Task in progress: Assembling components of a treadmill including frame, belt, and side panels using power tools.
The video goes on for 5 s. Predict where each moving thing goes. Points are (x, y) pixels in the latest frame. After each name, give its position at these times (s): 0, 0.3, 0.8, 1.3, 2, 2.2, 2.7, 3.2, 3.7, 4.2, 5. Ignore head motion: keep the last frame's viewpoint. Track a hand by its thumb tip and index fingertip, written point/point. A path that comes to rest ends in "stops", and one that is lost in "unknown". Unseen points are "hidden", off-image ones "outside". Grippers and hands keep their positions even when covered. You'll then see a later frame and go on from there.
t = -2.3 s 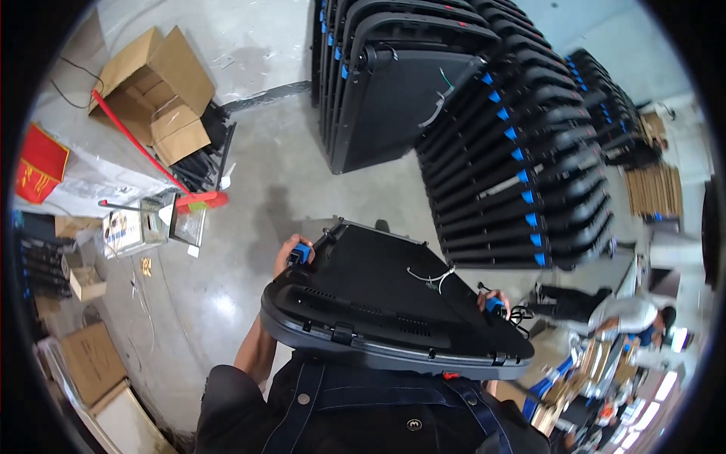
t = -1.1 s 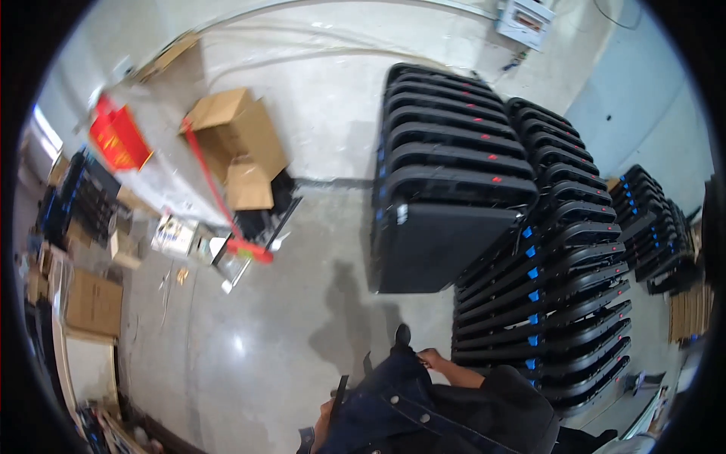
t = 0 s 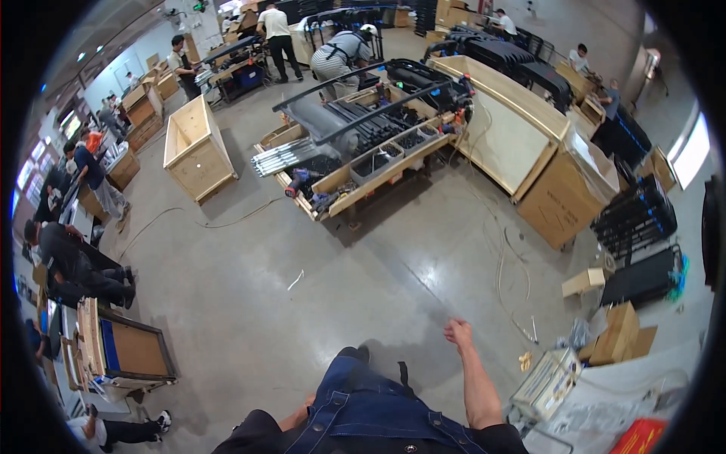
long black foam strip: hidden hidden hidden hidden hidden (399, 120) (419, 156) (416, 120) (394, 75) (369, 72) (365, 80)
treadmill running deck with belt: hidden hidden hidden hidden (368, 26) (368, 26) (368, 26) (368, 26) (368, 26) (358, 62) (347, 75)
left hand: (319, 397)/(319, 402) (336, 346)/(335, 353) (342, 274)/(346, 278) (427, 265)/(432, 268) (418, 254)/(422, 257) (404, 241)/(410, 244) (379, 172)/(386, 178) (373, 160)/(375, 163) (371, 91)/(358, 93) (365, 111)/(360, 111) (364, 109)/(357, 109)
right hand: (448, 320)/(447, 320) (413, 283)/(411, 286) (395, 174)/(396, 178) (385, 127)/(386, 127) (383, 123)/(384, 133) (406, 129)/(407, 141) (458, 148)/(458, 152) (443, 123)/(444, 127) (436, 97)/(432, 101) (374, 92)/(371, 91) (370, 100)/(365, 97)

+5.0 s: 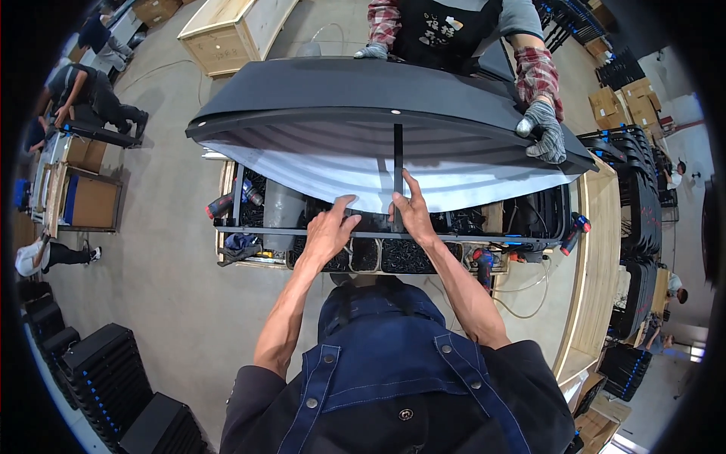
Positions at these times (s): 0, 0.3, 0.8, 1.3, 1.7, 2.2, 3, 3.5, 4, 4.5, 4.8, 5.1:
long black foam strip: (398, 176) (404, 176) (407, 206) hidden hidden hidden hidden hidden hidden hidden hidden hidden
treadmill running deck with belt: (391, 119) (423, 110) (425, 125) (411, 154) (404, 155) (391, 153) (374, 153) (384, 146) (442, 164) (402, 157) (392, 155) (402, 175)
black pneumatic screwdriver: hidden hidden hidden hidden hidden hidden hidden hidden hidden (546, 253) (546, 253) (537, 267)
left hand: (355, 217)/(351, 199) (296, 127)/(302, 128) (300, 157)/(309, 156) (291, 193)/(290, 197) (293, 211)/(299, 216) (289, 222)/(299, 230) (320, 215)/(313, 211) (328, 215)/(323, 209) (285, 214)/(291, 208) (279, 214)/(288, 205) (270, 221)/(277, 215) (269, 222)/(268, 220)
right hand: (395, 193)/(403, 170) (404, 199)/(410, 176) (583, 176)/(572, 174) (545, 209)/(543, 218) (545, 210)/(542, 221) (534, 228)/(538, 223) (531, 248)/(538, 222) (532, 248)/(543, 224) (535, 246)/(553, 228) (549, 273)/(548, 269) (533, 266)/(540, 268) (525, 267)/(529, 264)

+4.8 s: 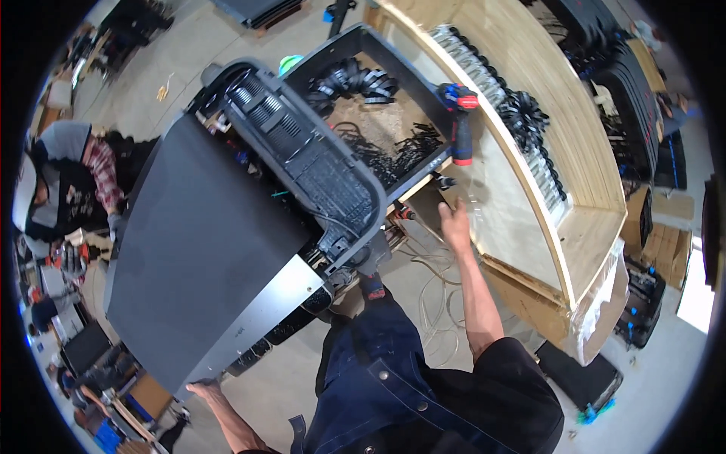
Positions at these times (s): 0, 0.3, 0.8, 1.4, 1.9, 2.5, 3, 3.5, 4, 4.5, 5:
treadmill running deck with belt: (198, 255) (226, 252) (189, 264) stops
black pneumatic screwdriver: (444, 182) (469, 174) (502, 199) (457, 436) (238, 409) (242, 393) (220, 413) (189, 399) (180, 391) (179, 392) (192, 390)
left hand: (184, 375)/(188, 361) (188, 371)/(193, 359) (247, 357)/(252, 357) (247, 337)/(246, 335) (239, 375)/(245, 367) (247, 388)/(247, 378) (240, 373)/(244, 367) (222, 346)/(232, 342) (198, 371)/(207, 357) (197, 369)/(207, 354) (243, 342)/(238, 340)
right hand: (440, 206)/(459, 194) (457, 180)/(462, 170) (500, 189)/(503, 182) (474, 452)/(492, 413) (238, 404)/(227, 376) (240, 376)/(232, 350) (224, 399)/(205, 380) (196, 383)/(178, 372) (195, 378)/(177, 373) (194, 379)/(176, 370) (251, 363)/(250, 354)

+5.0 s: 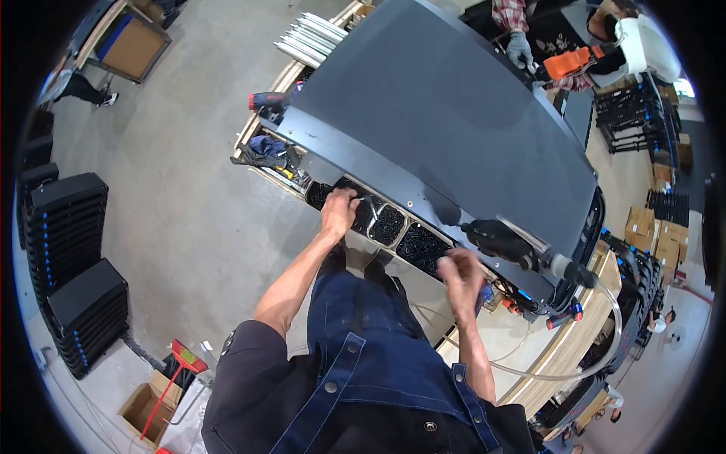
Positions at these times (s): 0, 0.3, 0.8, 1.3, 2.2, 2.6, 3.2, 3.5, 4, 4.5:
black pneumatic screwdriver: (508, 244) (508, 244) (508, 244) (508, 244) (508, 244) (513, 237) (515, 233) (509, 233) (506, 233) (504, 228)
L-shaped metal socket wrench: hidden hidden (352, 285) (400, 306) (400, 293) (417, 257) (419, 251) (424, 252) (427, 251) (374, 221)
left hand: (357, 201)/(353, 192) (354, 204)/(357, 198) (359, 256)/(361, 254) (411, 270)/(417, 260) (422, 250)/(418, 255) (438, 216)/(438, 221) (448, 212)/(449, 207) (449, 209)/(446, 196) (445, 218)/(445, 212) (421, 225)/(420, 221)
right hand: (442, 261)/(446, 255) (383, 238)/(388, 233) (386, 231)/(387, 230) (427, 273)/(433, 266) (487, 252)/(510, 228) (473, 232)/(506, 197) (489, 233)/(517, 209) (486, 235)/(512, 214) (486, 240)/(511, 215) (474, 211)/(499, 192)

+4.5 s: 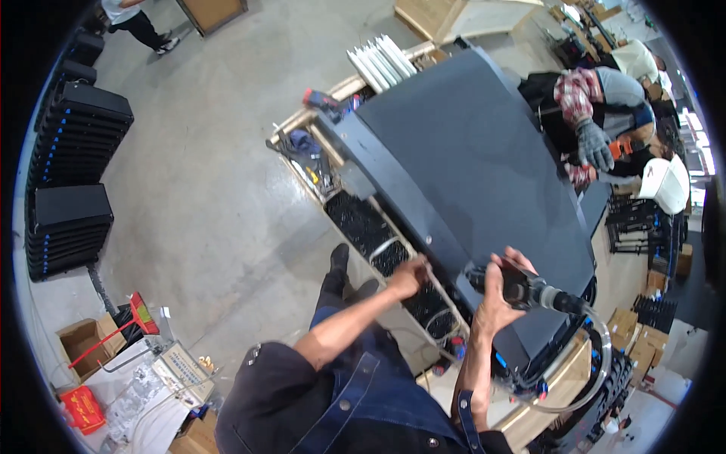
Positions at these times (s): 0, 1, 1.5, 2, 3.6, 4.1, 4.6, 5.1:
black pneumatic screwdriver: (516, 286) (467, 415) (480, 425) (485, 395) (493, 393) (493, 393) (493, 393) hidden
L-shaped metal socket wrench: (386, 250) hidden hidden hidden (369, 230) stops
orange pneumatic screwdriver: (478, 375) (478, 375) (478, 375) (478, 375) (457, 422) (463, 441) outside (496, 428)
left hand: (428, 269)/(428, 266) (432, 245)/(437, 250) (396, 269)/(395, 275) (372, 325)/(367, 325) (406, 284)/(409, 282) (410, 283)/(415, 281) (413, 283)/(418, 282) (435, 318)/(435, 324)
right hand: (493, 266)/(520, 255) (458, 401)/(461, 405) (477, 417)/(481, 420) (477, 393)/(477, 395) (471, 428)/(465, 419) (481, 446)/(476, 439) outside (499, 425)/(510, 415)

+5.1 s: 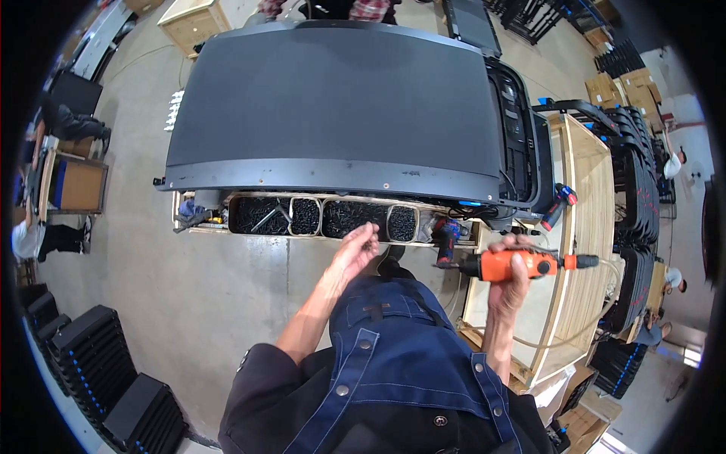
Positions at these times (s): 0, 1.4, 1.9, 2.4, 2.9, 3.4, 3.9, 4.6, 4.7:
orange pneumatic screwdriver: (516, 264) (571, 207) (544, 185) (540, 175) (572, 208) (559, 220) (541, 222) (449, 176) (433, 169)
left hand: (368, 225)/(375, 228) (482, 197)/(490, 205) (474, 201)/(479, 211) (449, 236)/(453, 229) (432, 234)/(425, 250) (429, 239)/(431, 246) (422, 223)/(430, 223) (386, 185)/(399, 197) (386, 187)/(399, 202)
right hand: (515, 259)/(521, 237) (543, 204)/(558, 188) (508, 187)/(518, 169) (503, 180)/(513, 165) (540, 204)/(553, 185) (537, 217)/(541, 199) (526, 216)/(529, 201) (416, 181)/(444, 154) (400, 178)/(419, 153)

